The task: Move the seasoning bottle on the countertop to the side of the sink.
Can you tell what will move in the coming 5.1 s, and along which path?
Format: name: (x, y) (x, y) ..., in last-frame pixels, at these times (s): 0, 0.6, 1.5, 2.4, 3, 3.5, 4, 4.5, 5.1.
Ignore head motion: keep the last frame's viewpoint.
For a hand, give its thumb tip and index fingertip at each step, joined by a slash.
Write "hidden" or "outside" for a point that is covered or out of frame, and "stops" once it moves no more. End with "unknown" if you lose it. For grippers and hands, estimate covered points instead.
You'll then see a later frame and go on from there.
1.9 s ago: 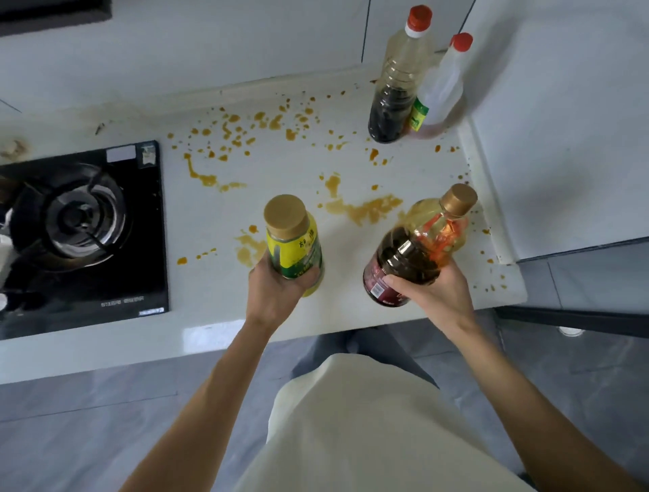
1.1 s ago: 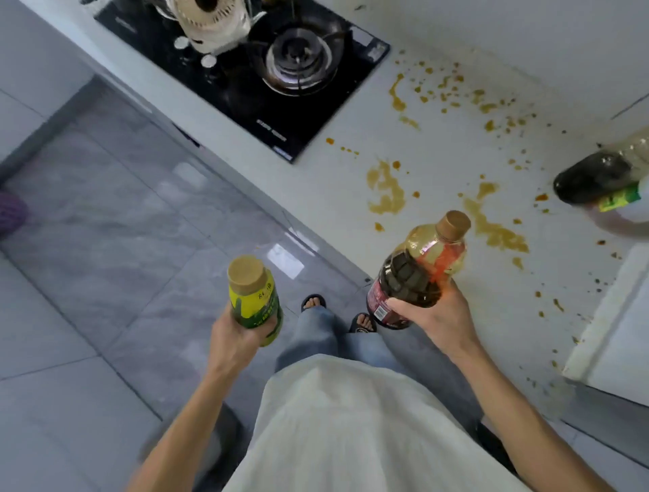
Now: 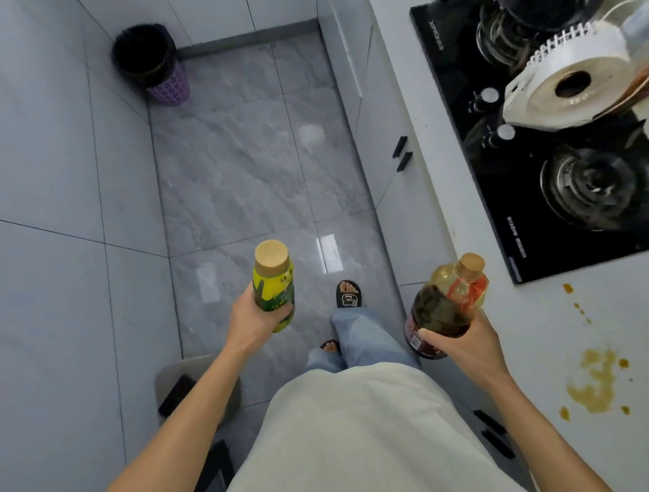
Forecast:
yellow-green bottle with gold cap: (274, 285) (219, 278) (203, 65) outside outside outside outside outside outside
dark sauce bottle with gold cap and orange handle: (446, 306) (366, 168) (345, 49) outside outside outside outside outside outside
left hand: (292, 308)/(277, 289) (239, 286)/(220, 275) (213, 67)/(201, 49) outside outside outside outside outside outside
right hand: (419, 335)/(442, 299) (342, 185)/(361, 155) (315, 48)/(337, 34) outside outside outside outside outside outside

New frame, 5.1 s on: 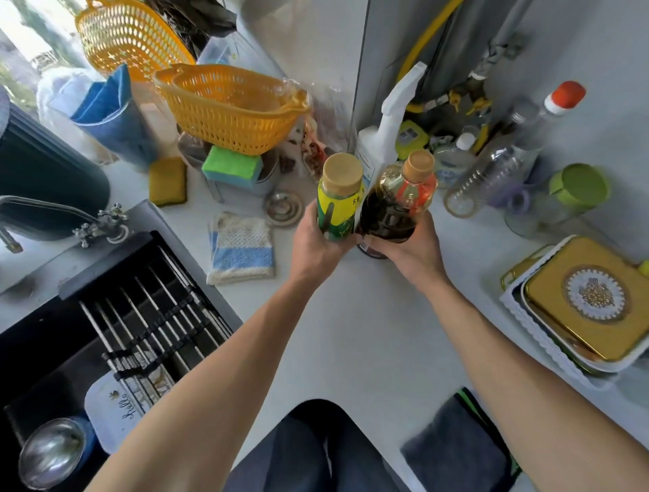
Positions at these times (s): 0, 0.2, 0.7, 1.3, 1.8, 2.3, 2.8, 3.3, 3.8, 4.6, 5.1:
left hand: (358, 239)/(331, 207) (340, 269)/(312, 232) (283, 439)/(292, 424) (287, 476)/(297, 467) outside outside outside outside outside unknown
right hand: (363, 238)/(391, 202) (382, 259)/(411, 218) (419, 454)/(416, 446) outside outside outside outside outside unknown

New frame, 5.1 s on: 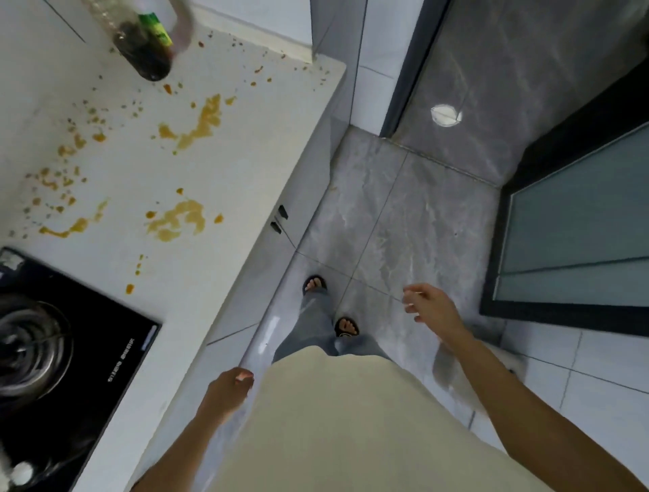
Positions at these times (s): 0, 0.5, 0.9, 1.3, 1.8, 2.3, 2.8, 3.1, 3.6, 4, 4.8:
clear ribbed bottle of dark liquid with red cap: (132, 39) (132, 39) (132, 39) (132, 39) (132, 39) (112, 27) (117, 50) (159, 102) (192, 172) (242, 240) (409, 406)
white plastic jug with red cap: (164, 22) (164, 22) (164, 22) (164, 22) (164, 22) (148, 7) (182, 18) (248, 60) (306, 89) (305, 112) (262, 305)
left hand: (247, 383)/(253, 388) (272, 265)/(277, 264) (279, 206)/(285, 203) (250, 167)/(252, 163) (160, 52)/(129, 61) (154, 33)/(111, 26) (158, 46)/(114, 45) (194, 97)/(148, 92) (230, 159)/(186, 166) (275, 214)/(238, 233) (415, 373)/(413, 410)
right hand: (407, 296)/(404, 293) (405, 249)/(400, 249) (415, 189)/(410, 193) (308, 80)/(303, 78) (180, 24)/(183, 0) (146, 27)/outside (176, 28)/outside (241, 67)/(232, 41) (307, 108)/(287, 71) (317, 119)/(294, 104) (297, 310)/(255, 315)

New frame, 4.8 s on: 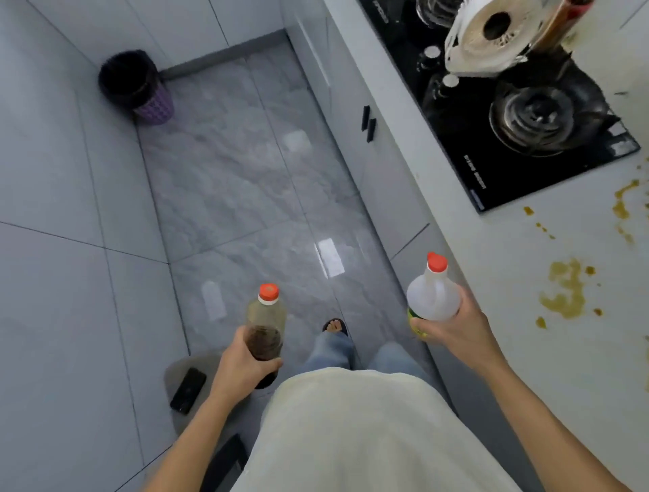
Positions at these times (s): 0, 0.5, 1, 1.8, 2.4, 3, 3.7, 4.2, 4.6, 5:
clear ribbed bottle of dark liquid with red cap: (265, 335) (227, 228) (187, 212) (154, 61) (144, 32) outside outside outside outside outside
white plastic jug with red cap: (433, 297) (396, 239) (309, 105) (292, 68) outside outside outside outside outside outside
left hand: (283, 365)/(262, 336) (250, 244)/(223, 228) (210, 218)/(181, 210) (166, 60)/(146, 53) (155, 24)/(137, 22) outside outside outside outside outside
right hand: (415, 326)/(435, 289) (379, 263)/(393, 233) (297, 119)/(302, 95) (270, 70)/(286, 66) outside outside outside outside outside outside

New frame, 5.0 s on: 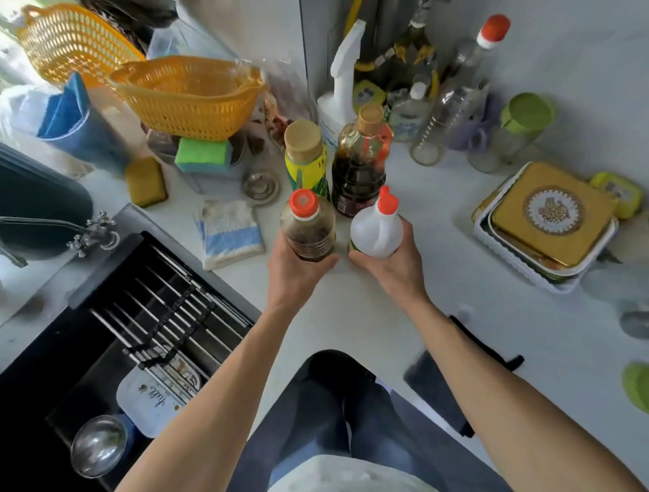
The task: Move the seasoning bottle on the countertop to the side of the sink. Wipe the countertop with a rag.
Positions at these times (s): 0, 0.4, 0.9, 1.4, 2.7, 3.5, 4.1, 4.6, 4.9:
clear ribbed bottle of dark liquid with red cap: (308, 227) (294, 227) (294, 227) (294, 227) (294, 227) hidden hidden hidden hidden
gray rag with green and black trim: (456, 375) (456, 375) (456, 375) (461, 372) outside outside outside outside outside
left hand: (338, 259)/(305, 228) (327, 290)/(284, 256) (398, 358)/(406, 328) (399, 360)/(407, 327) outside outside outside outside outside
right hand: (350, 254)/(386, 215) (380, 293)/(415, 255) (425, 384)/(460, 355) (432, 367)/(451, 348) outside outside outside outside outside

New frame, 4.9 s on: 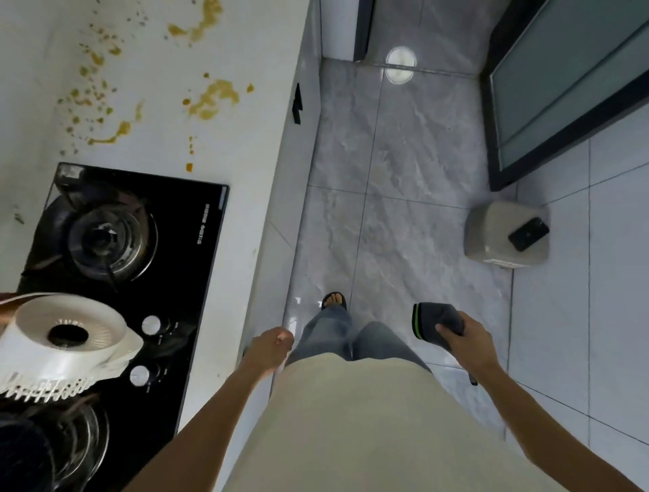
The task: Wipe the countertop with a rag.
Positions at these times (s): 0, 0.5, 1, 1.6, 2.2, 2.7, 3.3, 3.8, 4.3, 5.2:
gray rag with green and black trim: (436, 323) (456, 254) (399, 120) (326, 56) (250, 80) (210, 70) (209, 95) (216, 100) (218, 120) (176, 147)
left hand: (288, 337)/(290, 344) (311, 221)/(311, 228) (295, 238)/(302, 240) (256, 130)/(260, 132) (265, 132)/(236, 130) (264, 130)/(232, 132) (263, 134)/(233, 144) (264, 139)/(232, 148) (263, 140)/(230, 160) (262, 141)/(230, 165)
right hand: (441, 328)/(445, 320) (461, 260)/(459, 260) (404, 120)/(405, 118) (332, 58)/(331, 54) (272, 106)/(243, 94) (213, 92)/(193, 79) (222, 121)/(192, 112) (225, 124)/(197, 117) (231, 143)/(202, 139) (185, 173)/(159, 171)

